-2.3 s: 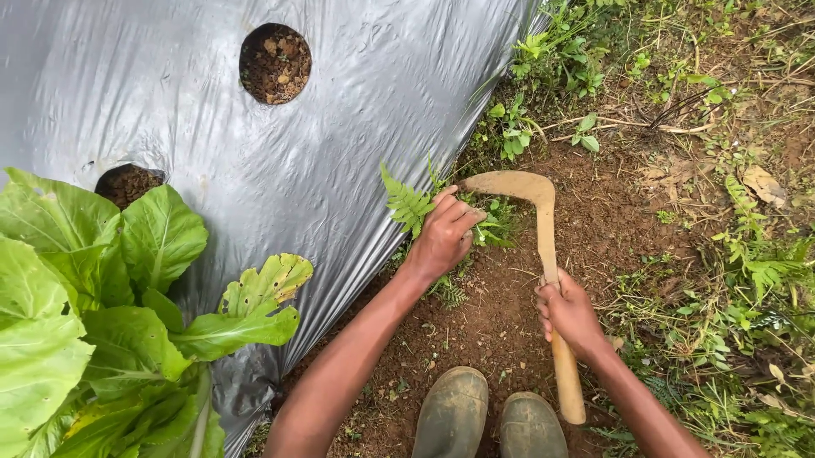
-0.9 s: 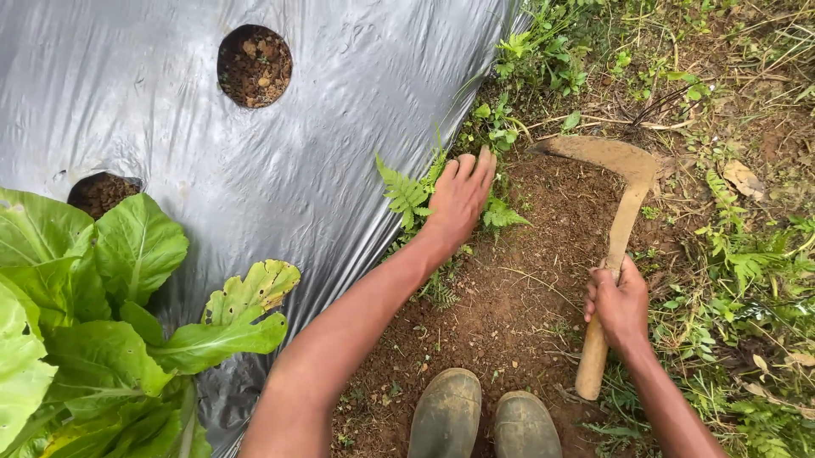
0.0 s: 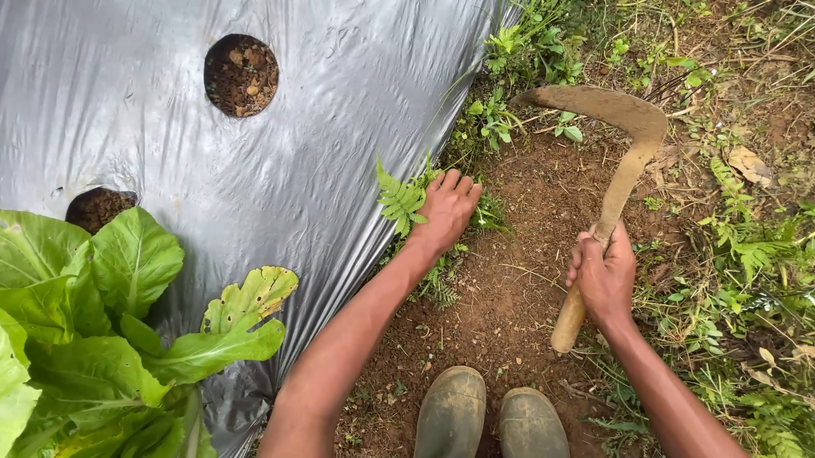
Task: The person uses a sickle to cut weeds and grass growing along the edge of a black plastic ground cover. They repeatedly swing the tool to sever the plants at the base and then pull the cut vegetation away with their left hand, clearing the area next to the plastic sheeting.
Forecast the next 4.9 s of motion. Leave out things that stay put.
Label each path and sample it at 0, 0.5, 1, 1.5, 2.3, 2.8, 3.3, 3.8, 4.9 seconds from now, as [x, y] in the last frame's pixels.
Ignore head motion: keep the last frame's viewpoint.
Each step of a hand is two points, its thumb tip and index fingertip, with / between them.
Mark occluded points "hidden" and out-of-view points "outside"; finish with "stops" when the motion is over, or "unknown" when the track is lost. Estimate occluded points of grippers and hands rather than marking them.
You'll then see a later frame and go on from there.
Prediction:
wooden-handled sickle: [616, 197] [576, 206] [599, 204] [589, 212] [592, 245] [573, 240] [536, 243] [529, 242] [581, 219]
bunch of green weeds and fern fronds: [446, 214] [445, 216] [443, 217] [443, 221] [458, 219] [468, 212] [465, 217] [461, 219] [465, 224]
left hand: [462, 204]/[475, 199] [457, 213]/[469, 213] [451, 217]/[463, 222] [451, 222]/[462, 223] [465, 223]/[444, 178] [472, 240]/[449, 204] [450, 246]/[441, 233] [456, 250]/[451, 233] [441, 243]/[453, 234]
right hand: [585, 235]/[583, 237] [561, 246]/[556, 251] [567, 243]/[561, 242] [565, 251]/[562, 251] [581, 279]/[577, 276] [568, 276]/[563, 274] [538, 277]/[534, 285] [532, 279]/[524, 283] [552, 250]/[549, 255]

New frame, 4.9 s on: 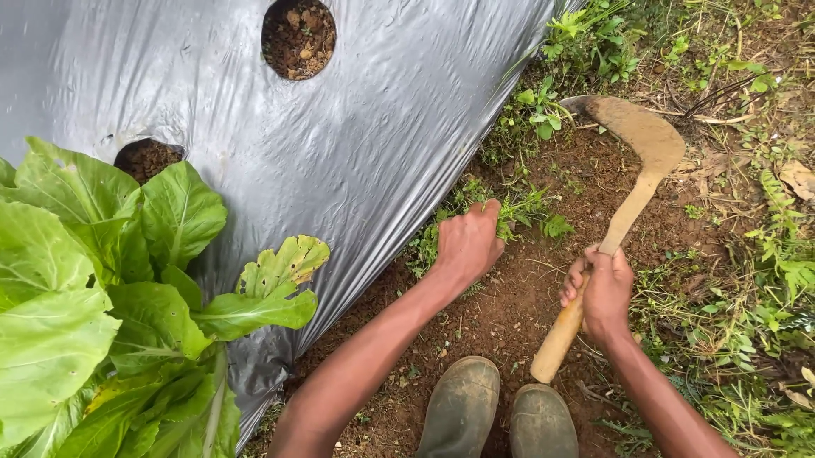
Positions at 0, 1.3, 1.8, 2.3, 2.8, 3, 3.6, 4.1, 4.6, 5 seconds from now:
wooden-handled sickle: [624, 219] [570, 262] [566, 252] [711, 260] [801, 320] [757, 268] [700, 218] [643, 222] [632, 225] [597, 258]
bunch of green weeds and fern fronds: [506, 212] [509, 244] [512, 244] [518, 243] [518, 243] [526, 252] [523, 266] [522, 280] stops
left hand: [477, 230]/[490, 222] [491, 271]/[516, 229] [511, 279]/[506, 225] [502, 205]/[494, 187] [482, 193]/[486, 201] [506, 272]/[500, 277] [513, 260]/[522, 241] [532, 297]/[529, 260] [508, 274]/[504, 248] [510, 263]/[506, 236]
right hand: [589, 248]/[585, 253] [579, 295]/[572, 289] [565, 279]/[560, 288] [687, 295]/[687, 304] [764, 357]/[766, 388] [726, 297]/[730, 319] [671, 249]/[670, 251] [636, 261]/[627, 257] [609, 271]/[601, 259] [599, 293]/[590, 294]

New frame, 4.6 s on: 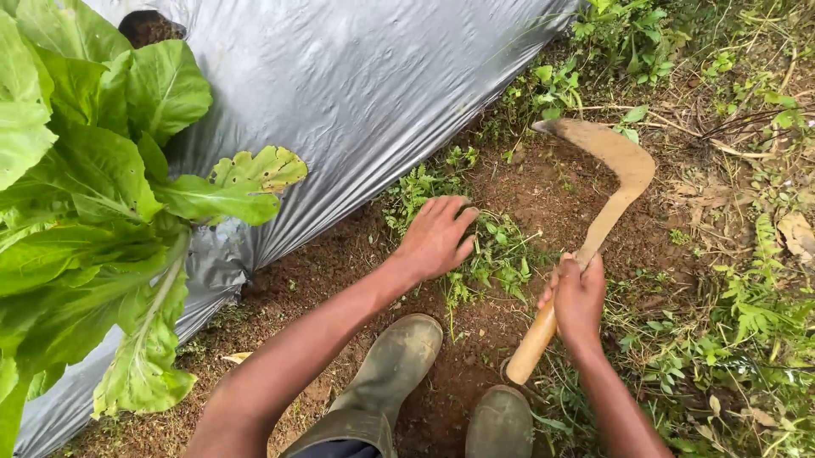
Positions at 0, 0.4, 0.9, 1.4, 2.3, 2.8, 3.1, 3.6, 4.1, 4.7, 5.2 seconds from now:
wooden-handled sickle: [602, 225] [562, 251] [602, 260] [584, 241] [510, 200] [512, 201] [540, 186] [495, 238] [481, 242] [478, 228] [478, 224]
left hand: [470, 241]/[475, 217] [474, 230]/[480, 205] [459, 252]/[452, 220] [390, 177]/[398, 185] [422, 208]/[426, 240] [423, 219]/[431, 235] [422, 221]/[430, 237] [425, 223]/[428, 236] [437, 221]/[435, 234] [429, 224]/[433, 243] [431, 228]/[437, 237]
right hand: [566, 263]/[564, 251] [553, 284]/[546, 283] [593, 297]/[593, 306] [568, 282]/[563, 287] [532, 209]/[548, 225] [541, 212]/[549, 219] [565, 204]/[580, 201] [523, 238]/[529, 228] [511, 244]/[517, 240] [504, 240]/[513, 228] [505, 238]/[514, 240]

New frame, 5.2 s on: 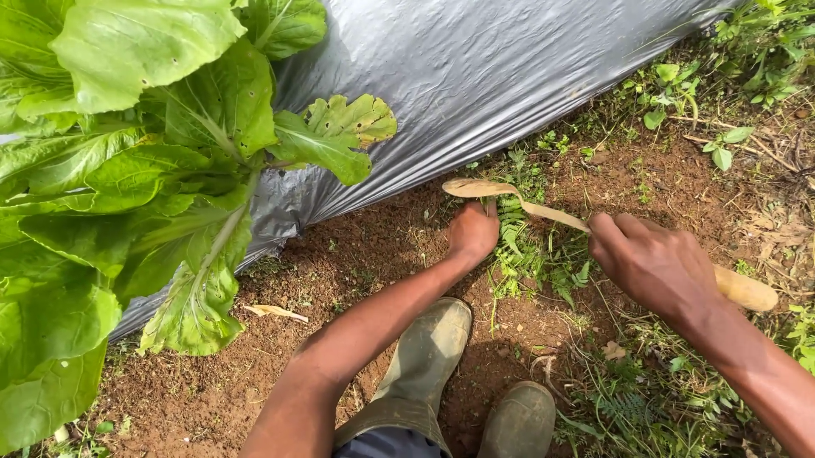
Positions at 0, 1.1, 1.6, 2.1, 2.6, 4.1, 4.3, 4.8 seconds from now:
wooden-handled sickle: [565, 219] [550, 248] [537, 257] [552, 248] [558, 223] [652, 225] [572, 236] [693, 223]
bunch of green weeds and fern fronds: [531, 249] [527, 265] [524, 272] [530, 269] [543, 266] [555, 267] stops
left hand: [491, 213]/[494, 224] [490, 213]/[491, 226] [491, 209]/[489, 226] [494, 215]/[495, 234] [527, 267]/[517, 276] [545, 278]/[543, 230] [543, 281]/[542, 234] [540, 278]/[547, 231]
right hand: [595, 239]/[604, 243] [582, 251]/[589, 243] [575, 253]/[581, 249] [587, 244]/[592, 244] [586, 237]/[599, 235] [667, 261]/[674, 276] [607, 251]/[612, 262] [708, 264]/[709, 282]

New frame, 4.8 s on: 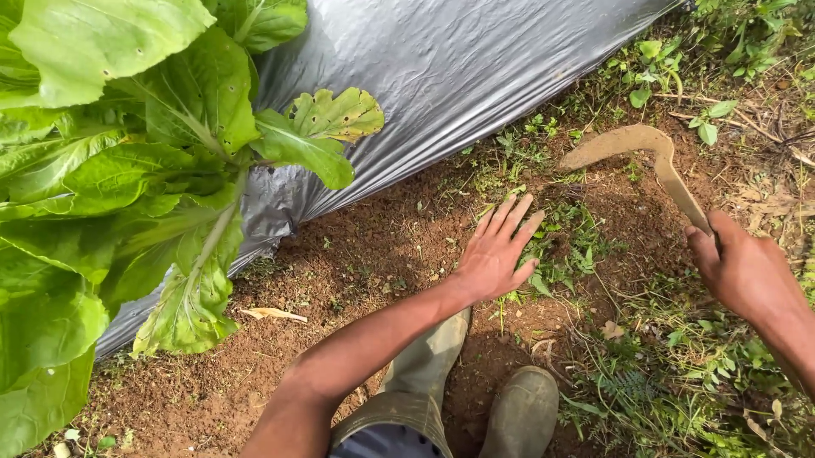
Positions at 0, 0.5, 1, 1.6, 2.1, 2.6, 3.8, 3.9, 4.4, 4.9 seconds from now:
wooden-handled sickle: [683, 197] [654, 208] [650, 216] [584, 211] [644, 176] [680, 193] [685, 219] [687, 199] [656, 226] [626, 235]
bunch of green weeds and fern fronds: [550, 253] [527, 255] [527, 255] [544, 259] [545, 253] [547, 255] [538, 248] [538, 248] [538, 248] [550, 251]
left hand: [535, 261]/[540, 213] [500, 190]/[465, 174] [476, 185]/[480, 203] [537, 239]/[529, 230] [540, 242]/[527, 225] [540, 242]/[527, 224] [493, 180]/[507, 187] [480, 188]/[499, 185] [495, 187]/[505, 190] [535, 240]/[538, 209]
right hand: [699, 237]/[700, 254] [677, 234]/[687, 248] [673, 242]/[684, 253] [622, 219]/[627, 210] [668, 193]/[679, 200] [695, 220]/[693, 239] [672, 242]/[661, 257] [662, 225]/[653, 238] [652, 251]/[646, 266] [629, 257]/[623, 272]

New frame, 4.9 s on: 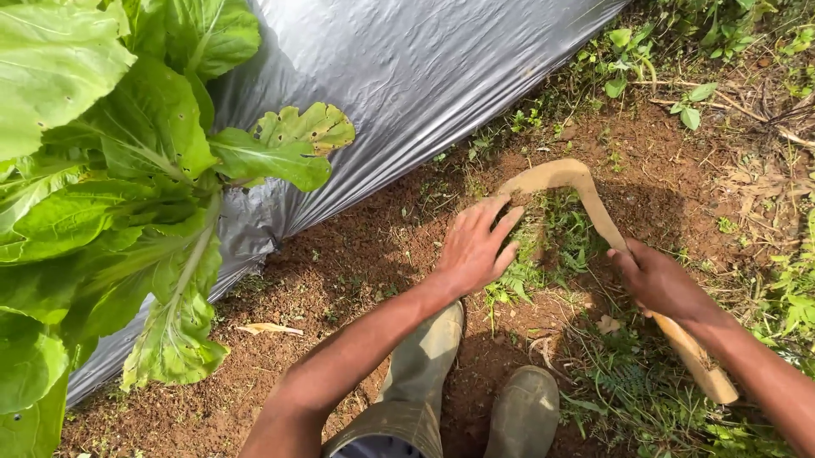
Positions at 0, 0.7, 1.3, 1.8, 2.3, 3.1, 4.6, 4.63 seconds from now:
wooden-handled sickle: [609, 230] [618, 238] [622, 213] [613, 225] [672, 240] [688, 226] [682, 234] [682, 232]
bunch of green weeds and fern fronds: [532, 252] [538, 261] [537, 267] [538, 269] [538, 294] [527, 289] stops
left hand: [516, 242]/[517, 211] [528, 277]/[533, 234] [529, 288]/[531, 248] [528, 283]/[532, 239] [521, 256]/[522, 241] [514, 195]/[505, 216] [532, 173]/[538, 192] [525, 165]/[536, 178]
right hand: [612, 253]/[608, 268] [628, 259]/[629, 263] [625, 232]/[626, 256] [626, 248]/[622, 256] [691, 264]/[683, 264] [684, 250]/[705, 240] [676, 257]/[694, 253] [676, 257]/[691, 257]

